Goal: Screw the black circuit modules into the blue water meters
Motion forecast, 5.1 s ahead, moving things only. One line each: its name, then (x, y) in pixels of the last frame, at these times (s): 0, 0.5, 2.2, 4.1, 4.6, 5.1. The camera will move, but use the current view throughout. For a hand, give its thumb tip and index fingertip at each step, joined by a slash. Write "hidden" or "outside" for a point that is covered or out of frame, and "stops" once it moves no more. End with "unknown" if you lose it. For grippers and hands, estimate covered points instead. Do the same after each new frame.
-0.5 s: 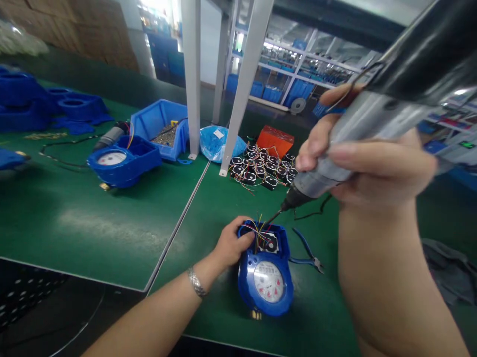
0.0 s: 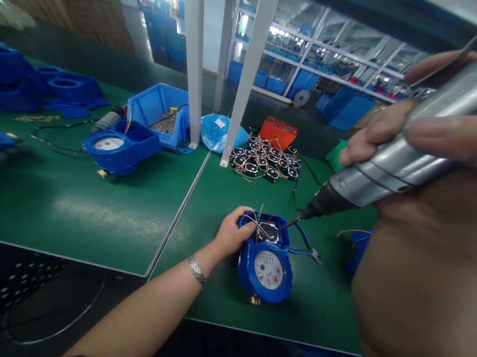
silver and black electric screwdriver: (395, 164) (370, 172) (357, 128) (316, 211) stops
blue water meter: (265, 259) (265, 259) (266, 260) (271, 212) (285, 212) (268, 223)

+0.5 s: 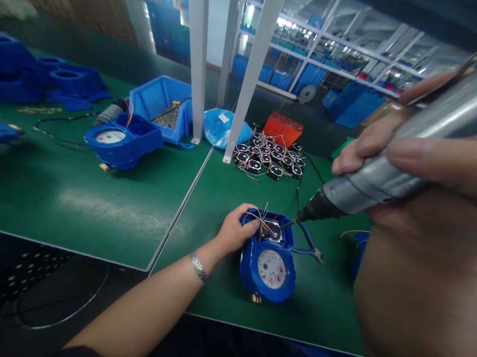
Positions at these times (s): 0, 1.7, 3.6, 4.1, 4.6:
silver and black electric screwdriver: (391, 171) (374, 123) (321, 210) stops
blue water meter: (268, 258) (268, 259) (275, 210) (291, 211) (271, 221)

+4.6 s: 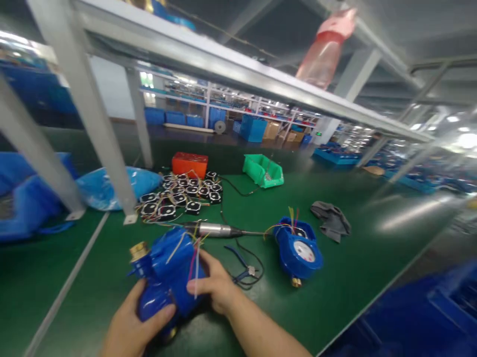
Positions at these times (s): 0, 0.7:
left hand: (170, 300)/(150, 278) (162, 307)/(156, 273)
right hand: (187, 293)/(186, 249) (198, 270)/(191, 257)

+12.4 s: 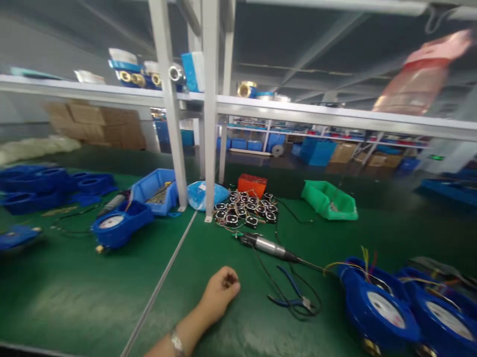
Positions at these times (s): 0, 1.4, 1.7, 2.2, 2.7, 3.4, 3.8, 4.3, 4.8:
blue water meter: (121, 225) (164, 256) (206, 284) (238, 304) (241, 303) (244, 307) (244, 314) stops
blue-handled cutting pliers: (294, 297) (294, 297) (294, 297) (294, 297) (294, 297) (284, 283) (279, 276) (249, 244) (233, 248)
left hand: (242, 283)/(237, 281) (165, 252)/(158, 241) (208, 283)/(193, 260) (227, 297)/(209, 271) (238, 275)/(239, 264) (233, 269)/(233, 279) (232, 271)/(233, 280) stops

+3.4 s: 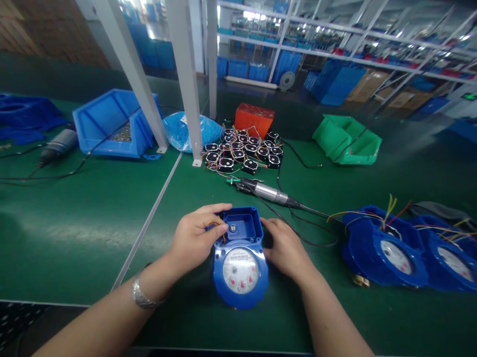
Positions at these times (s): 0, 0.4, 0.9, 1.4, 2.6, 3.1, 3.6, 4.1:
blue-handled cutting pliers: (292, 236) (289, 233) (261, 205) (225, 208) (227, 207) (274, 236) (276, 251) (276, 251)
right hand: (258, 246)/(259, 218) (294, 232)/(292, 206) (287, 207)/(282, 175) (250, 220)/(244, 186) (266, 220)/(268, 182) (269, 234)/(272, 215) (262, 194)/(267, 182) (243, 167)/(252, 164)

